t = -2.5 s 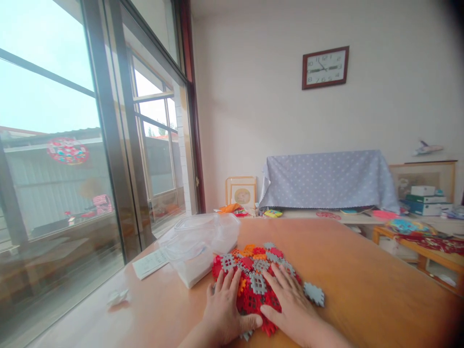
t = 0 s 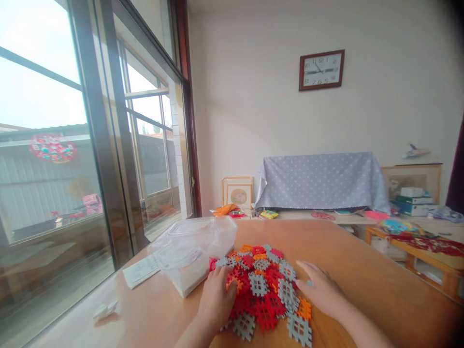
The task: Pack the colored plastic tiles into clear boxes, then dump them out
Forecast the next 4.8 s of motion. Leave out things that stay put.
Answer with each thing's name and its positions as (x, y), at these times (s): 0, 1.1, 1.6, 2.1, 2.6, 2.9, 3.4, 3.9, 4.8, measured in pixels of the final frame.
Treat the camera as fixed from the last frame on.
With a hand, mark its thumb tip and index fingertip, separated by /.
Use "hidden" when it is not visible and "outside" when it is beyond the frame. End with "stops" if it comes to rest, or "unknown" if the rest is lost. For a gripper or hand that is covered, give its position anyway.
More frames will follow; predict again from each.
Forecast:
pile of colored plastic tiles: (258, 288) (248, 286) (251, 281) (252, 287) (259, 289) (262, 294) (259, 295) (267, 316) (265, 312)
solid gray plastic tile: (310, 283) (317, 282) (317, 282) (317, 282) (317, 282) (317, 282) (317, 282) (317, 282) (326, 291)
solid gray plastic tile: hidden (265, 241) (265, 241) (265, 241) (265, 241) (270, 266) stops
orange window-pattern tile: hidden (239, 248) (239, 248) (239, 248) (239, 248) (239, 248) (246, 256) (247, 261) (247, 261)
left hand: (232, 282)/(235, 274) (258, 289)/(254, 282) (240, 265)/(229, 260) (244, 266)/(238, 266) (240, 259)/(240, 261) (247, 265)/(244, 259) (245, 256)/(248, 252) (238, 248)/(242, 251) (235, 260)/(235, 264)
right hand: (300, 279)/(296, 262) (264, 290)/(264, 276) (254, 252)/(254, 244) (246, 259)/(248, 259) (257, 247)/(263, 260) (263, 256)/(271, 265) (250, 256)/(246, 254) (280, 246)/(275, 246) (335, 303)/(318, 282)

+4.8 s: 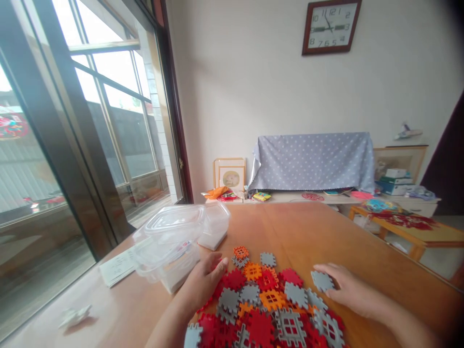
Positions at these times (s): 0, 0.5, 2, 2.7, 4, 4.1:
solid gray plastic tile: (323, 281) (321, 280) (304, 270) (304, 270) (311, 271) (310, 269)
left hand: (228, 259)/(228, 260) (226, 275)/(226, 268) (230, 293)/(231, 294) (233, 286)/(235, 283) (238, 287)/(239, 279) (237, 286)/(239, 280)
right hand: (331, 293)/(313, 270) (327, 290)/(313, 270) (236, 256)/(235, 255) (299, 256)/(292, 244) (314, 278)/(313, 274) (312, 273)/(314, 272)

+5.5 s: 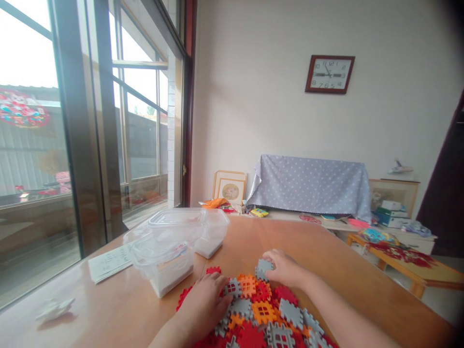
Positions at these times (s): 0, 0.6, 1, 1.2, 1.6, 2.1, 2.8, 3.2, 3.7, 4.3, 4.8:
left hand: (230, 297)/(231, 292) (229, 298)/(229, 296) (229, 299)/(229, 296) (229, 299)/(229, 296) (229, 299)/(230, 294) (228, 299)/(229, 295) (228, 298)/(228, 297) (229, 298)/(228, 297) (229, 299)/(230, 296) (235, 302)/(237, 300) (240, 302)/(242, 296)
right hand: (270, 276)/(264, 263) (272, 281)/(260, 269) (270, 273)/(261, 265) (270, 271)/(260, 260) (266, 273)/(259, 258) (270, 273)/(258, 257) (266, 273)/(259, 259) (270, 273)/(260, 254) (273, 268)/(265, 254) (300, 311)/(290, 289) (301, 323)/(287, 292)

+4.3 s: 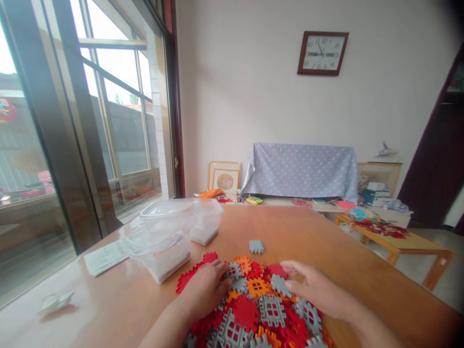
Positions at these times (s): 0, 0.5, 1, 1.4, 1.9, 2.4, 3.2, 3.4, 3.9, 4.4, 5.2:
solid gray plastic tile: (281, 285) (280, 280) (277, 273) (276, 269) (278, 259) (252, 237) (257, 243) (258, 243) (266, 245) (285, 252) (285, 254)
left hand: (230, 281)/(231, 279) (234, 281)/(236, 275) (243, 271)/(244, 263) (280, 271)/(271, 257) (275, 276)/(279, 257) (251, 248)/(250, 241) (254, 253)/(253, 239) (255, 256)/(255, 236) (262, 256)/(261, 245) (280, 263)/(279, 251) (272, 254)/(270, 242)
right hand: (288, 283)/(279, 265) (289, 293)/(277, 269) (288, 287)/(275, 259) (285, 283)/(276, 252) (288, 264)/(280, 254) (300, 249)/(295, 244) (303, 248)/(298, 244) (302, 248)/(298, 244) (305, 247)/(300, 243) (307, 246)/(303, 242) (302, 252)/(296, 253)

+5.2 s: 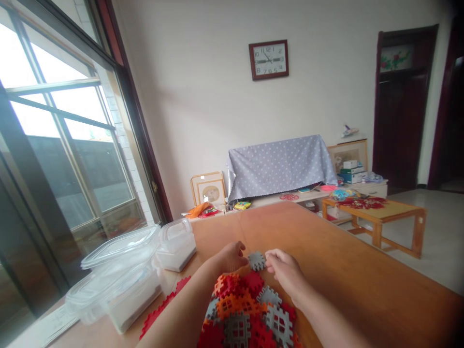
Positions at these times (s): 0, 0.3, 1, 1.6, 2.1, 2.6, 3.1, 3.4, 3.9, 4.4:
solid red plastic tile: (252, 282) (252, 282) (253, 274) (256, 272) (270, 266) (258, 278) (223, 259) (224, 261) (226, 267) (227, 267)
left hand: (246, 266)/(245, 252) (249, 280)/(247, 269) (248, 275)/(250, 269) (257, 291)/(253, 268) (236, 274)/(234, 261) (260, 301)/(254, 272) (220, 273)/(219, 264) (222, 276)/(221, 264) (222, 273)/(223, 261) (223, 291)/(224, 278)
right hand: (268, 256)/(264, 259) (264, 262)/(262, 269) (262, 261)/(258, 261) (257, 267)/(255, 269) (271, 262)/(270, 260) (260, 270)/(260, 271) (264, 262)/(265, 268) (269, 258)/(269, 263) (271, 254)/(270, 261) (268, 257)/(268, 263)

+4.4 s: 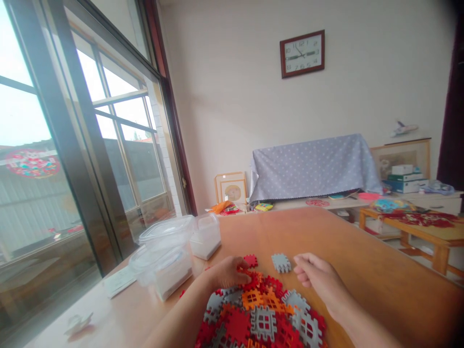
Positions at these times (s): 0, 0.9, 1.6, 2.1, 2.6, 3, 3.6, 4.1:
solid red plastic tile: (239, 324) (239, 324) (239, 324) (239, 312) (239, 286) (237, 288) (248, 257) (245, 261)
left hand: (248, 281)/(249, 270) (219, 279)/(225, 268) (225, 317)/(235, 292) (231, 336)/(239, 314) (231, 299)/(232, 280) (230, 292)/(231, 270) (214, 257)/(213, 259) (219, 270)/(220, 268)
right hand: (296, 258)/(295, 263) (290, 265)/(291, 270) (266, 318)/(260, 287) (266, 328)/(252, 296) (259, 310)/(249, 272) (243, 303)/(229, 276) (254, 264)/(250, 258) (247, 262)/(243, 255)

